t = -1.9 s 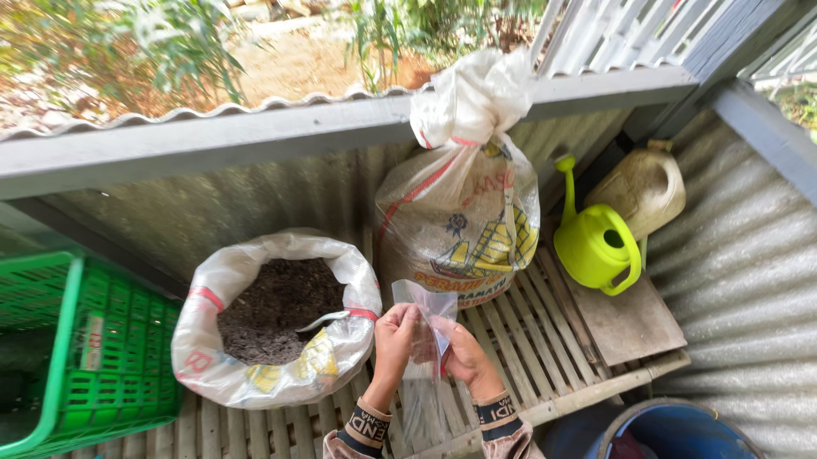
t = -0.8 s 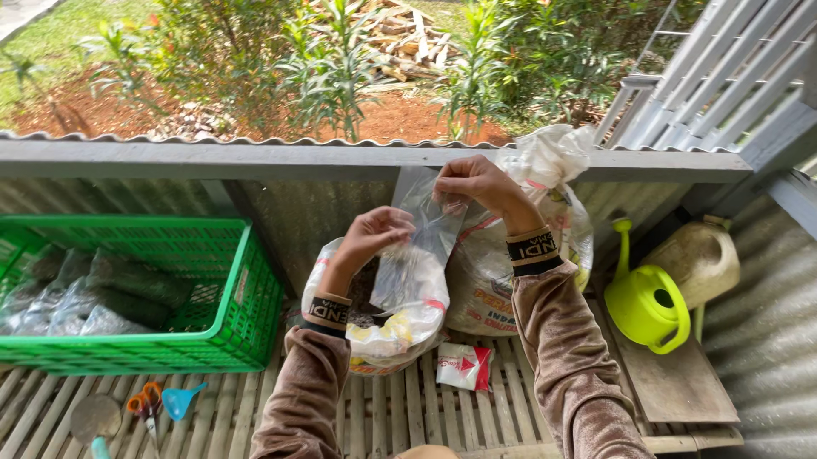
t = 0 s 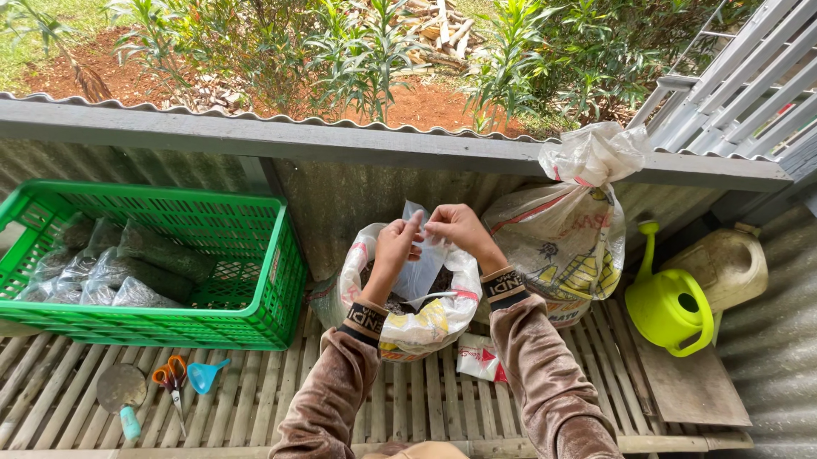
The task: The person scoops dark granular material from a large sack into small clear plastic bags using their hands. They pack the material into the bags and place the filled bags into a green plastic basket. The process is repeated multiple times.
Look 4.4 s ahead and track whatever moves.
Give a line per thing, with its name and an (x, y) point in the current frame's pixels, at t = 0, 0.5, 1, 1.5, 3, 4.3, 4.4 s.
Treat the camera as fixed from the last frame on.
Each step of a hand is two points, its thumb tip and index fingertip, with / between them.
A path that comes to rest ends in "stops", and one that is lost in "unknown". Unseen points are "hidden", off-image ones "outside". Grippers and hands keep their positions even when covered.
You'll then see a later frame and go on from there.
small clear plastic bag: (419, 255) (404, 261) (397, 271) (396, 267) (397, 256) (407, 253) (409, 253)
left hand: (416, 220)/(417, 235) (389, 254)/(393, 257) (383, 279)/(378, 267) (389, 289)/(382, 273) (393, 261)/(393, 242) (394, 252)/(402, 242) (397, 254)/(404, 239)
right hand: (429, 226)/(432, 229) (412, 263)/(418, 272) (410, 267)/(408, 272) (408, 273)/(407, 279) (409, 260)/(399, 252) (424, 245)/(433, 246) (419, 247)/(422, 254)

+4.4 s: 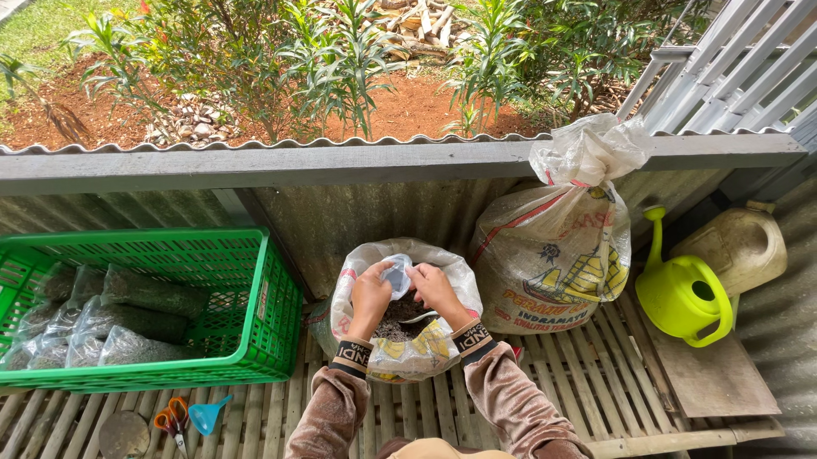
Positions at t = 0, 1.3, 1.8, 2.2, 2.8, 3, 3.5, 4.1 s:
small clear plastic bag: (397, 277) (391, 260) (366, 268) (340, 265) stops
metal scoop with pale teal handle: (416, 317) (416, 317) (412, 313) (388, 282) (384, 291) (354, 302) (380, 296) (389, 294)
left hand: (383, 280)/(389, 263) (382, 267)/(382, 244) (351, 265)/(351, 249) (335, 272)/(318, 255) (322, 303)/(308, 265) stops
right hand: (407, 270)/(411, 276) (403, 283)/(402, 285) (421, 314)/(435, 310) (406, 286)/(404, 283) (400, 286)/(394, 288) (378, 302)/(361, 303) (394, 294)/(387, 295) (405, 292)/(398, 291)

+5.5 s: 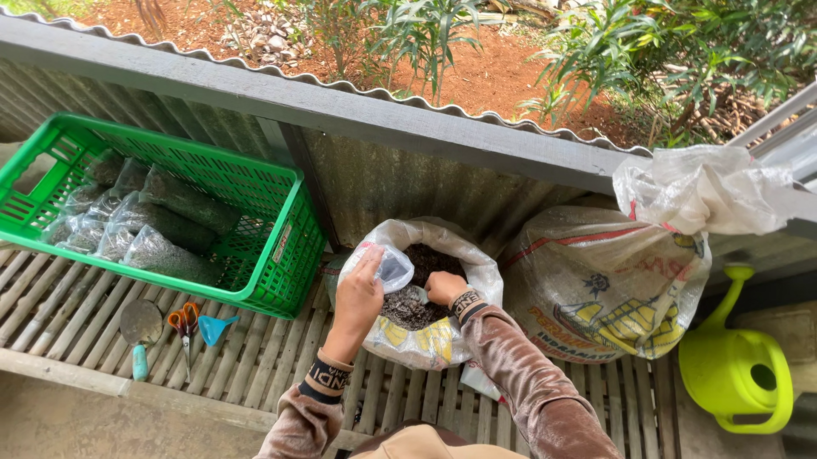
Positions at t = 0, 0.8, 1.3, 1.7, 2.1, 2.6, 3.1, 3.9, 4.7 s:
small clear plastic bag: (392, 268) (436, 289) (436, 302) (430, 286) (415, 276) (392, 267) (404, 272) (429, 278) (413, 288)
metal scoop with pale teal handle: (414, 297) (458, 291) (446, 284) (436, 278) (460, 291) (415, 307) (442, 293) (435, 269) (443, 273)
left hand: (375, 277)/(380, 245) (427, 289)/(437, 269) (441, 303)/(444, 285) (427, 291)/(429, 270) (404, 283)/(411, 258) (383, 277)/(386, 251) (391, 275)/(400, 256) (427, 280)/(435, 258) (402, 293)/(414, 271)
right hand: (432, 295)/(429, 293) (484, 301)/(476, 296) (443, 276)/(448, 275) (452, 264)/(455, 267) (471, 280)/(472, 284) (437, 307)/(439, 305) (466, 298)/(459, 292) (449, 262)/(451, 262) (460, 282)/(456, 278)

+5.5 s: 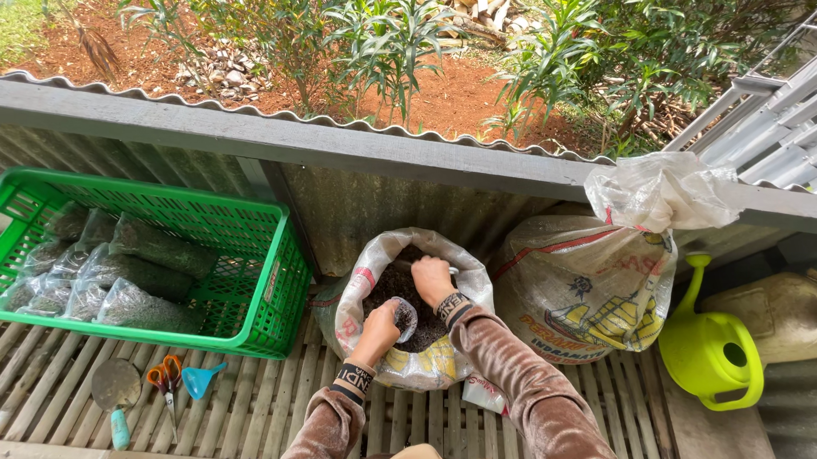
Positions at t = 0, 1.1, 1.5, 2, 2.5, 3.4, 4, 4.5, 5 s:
small clear plastic bag: (401, 319) (403, 311) (414, 307) (428, 298) (430, 298) (418, 292) (410, 293) (408, 297) (427, 278)
metal scoop with pale teal handle: (416, 266) (416, 284) (437, 291) (434, 286) (435, 286) (438, 284) (437, 306) (438, 317) (440, 329)
left hand: (388, 323)/(398, 302) (391, 313)/(392, 290) (411, 300)/(415, 285) (421, 296)/(424, 269) (418, 298)/(420, 270) (414, 299)/(414, 267) (401, 295)/(410, 265) (399, 296)/(413, 269) (413, 308)/(414, 292)
right hand: (422, 267)/(422, 266) (437, 291)/(432, 281) (461, 297)/(453, 285) (446, 277)/(449, 278) (451, 273)/(454, 274) (454, 286)/(456, 288) (441, 300)/(441, 299) (428, 273)/(431, 273) (455, 261)/(452, 267)

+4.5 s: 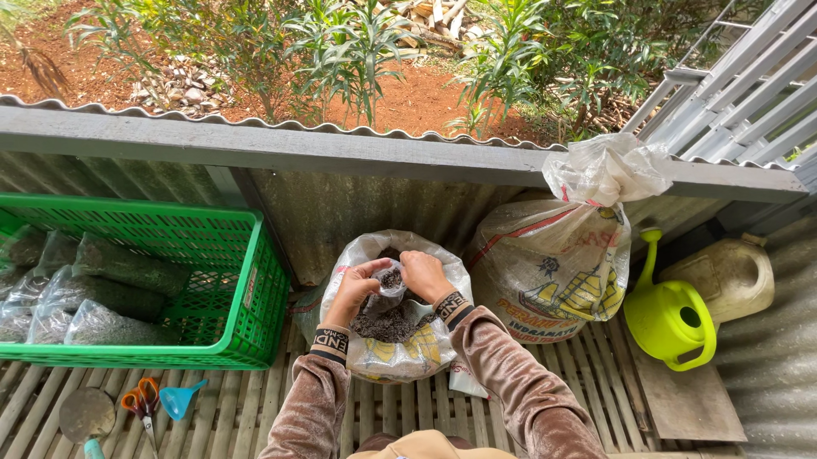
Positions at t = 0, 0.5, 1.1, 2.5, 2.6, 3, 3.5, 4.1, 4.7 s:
small clear plastic bag: (387, 288) (404, 269) (406, 273) (387, 304) (383, 297) (373, 287) (372, 272) (380, 277) (405, 306)
metal scoop with pale teal handle: (417, 305) (420, 316) (420, 316) (420, 316) (420, 316) (408, 315) (394, 314) (396, 318) (412, 294)
left hand: (378, 287)/(389, 261) (393, 301)/(392, 286) (373, 292)/(375, 274) (375, 291)/(379, 284) (368, 290)/(374, 286) (359, 292)/(366, 278) (360, 274)/(363, 254) (368, 280)/(374, 261) (402, 302)/(407, 283)
right hand: (404, 264)/(407, 264) (428, 249)/(427, 255) (431, 252)/(428, 258) (401, 294)/(394, 284) (412, 297)/(411, 287) (424, 277)/(425, 280) (403, 317)/(400, 314) (421, 316)/(413, 312) (428, 295)/(428, 295)

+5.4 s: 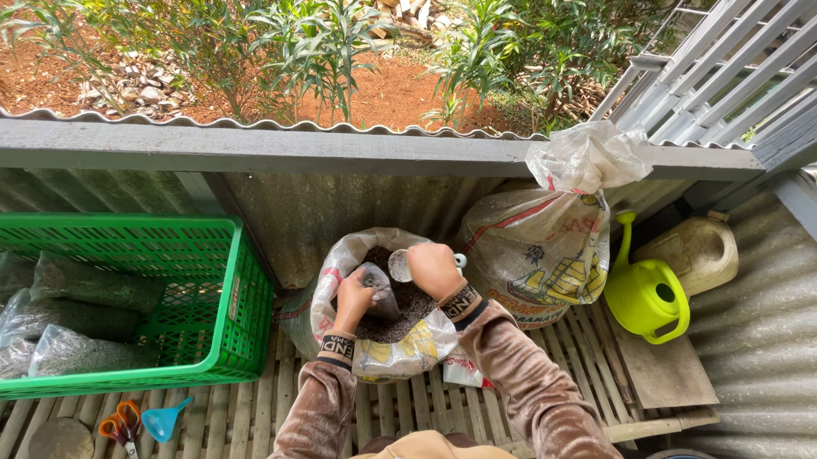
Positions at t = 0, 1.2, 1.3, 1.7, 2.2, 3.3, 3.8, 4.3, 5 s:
small clear plastic bag: (379, 292) (353, 273) (354, 273) (375, 281) (388, 298) (386, 295) (381, 294) (383, 297) (386, 291)
metal scoop with pale teal handle: (405, 265) (379, 306) (385, 305) (403, 278) (392, 279) (386, 278) (385, 275) (386, 267) (386, 258)
left hand: (369, 291)/(365, 269) (345, 280)/(342, 256) (344, 280)/(342, 255) (369, 287)/(375, 262) (378, 293)/(384, 270) (379, 295)/(381, 266) (368, 293)/(365, 268) (374, 305)/(373, 277) (371, 290)/(375, 277)
right hand: (418, 261)/(419, 264) (403, 301)/(397, 299) (409, 301)/(404, 299) (429, 279)/(425, 282) (408, 271)/(409, 272) (395, 281)/(397, 282) (403, 281)/(402, 277) (392, 291)/(398, 277) (403, 280)/(403, 269)

